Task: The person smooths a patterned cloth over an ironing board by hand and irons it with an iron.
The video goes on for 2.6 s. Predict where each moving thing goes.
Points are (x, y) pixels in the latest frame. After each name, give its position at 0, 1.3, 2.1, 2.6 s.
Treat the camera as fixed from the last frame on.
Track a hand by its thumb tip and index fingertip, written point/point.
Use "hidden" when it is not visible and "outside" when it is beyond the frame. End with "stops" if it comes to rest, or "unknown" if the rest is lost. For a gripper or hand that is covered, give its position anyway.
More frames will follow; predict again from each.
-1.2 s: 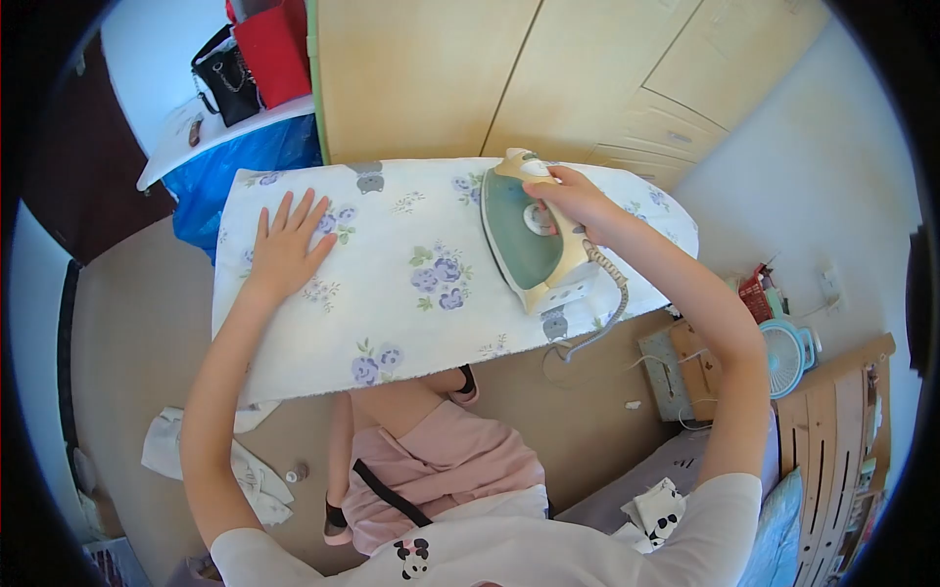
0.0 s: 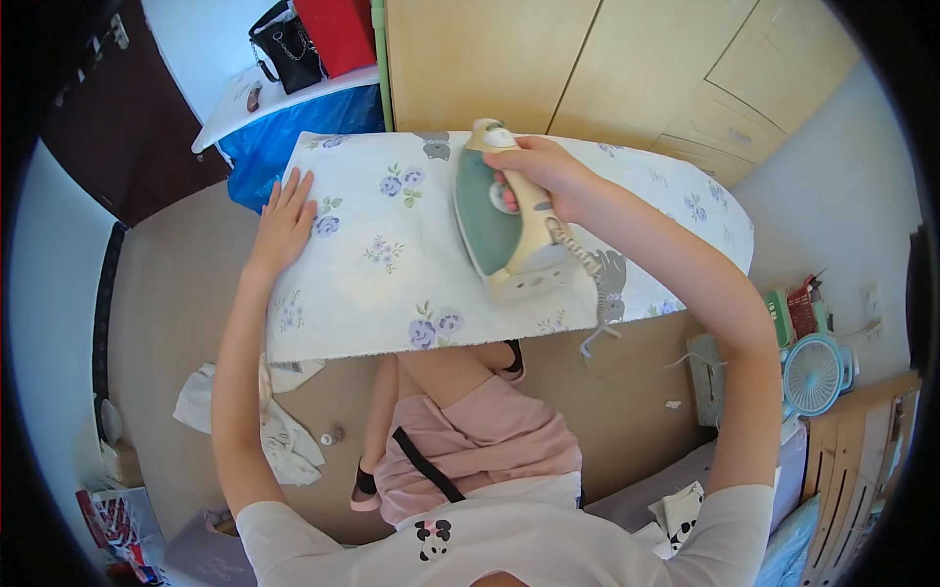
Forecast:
cream and green steam iron: (508, 214) (596, 227) (562, 228) (562, 228)
right hand: (486, 157)/(490, 159) (603, 169)/(597, 168) (692, 205)/(701, 193) (709, 207)/(715, 199)

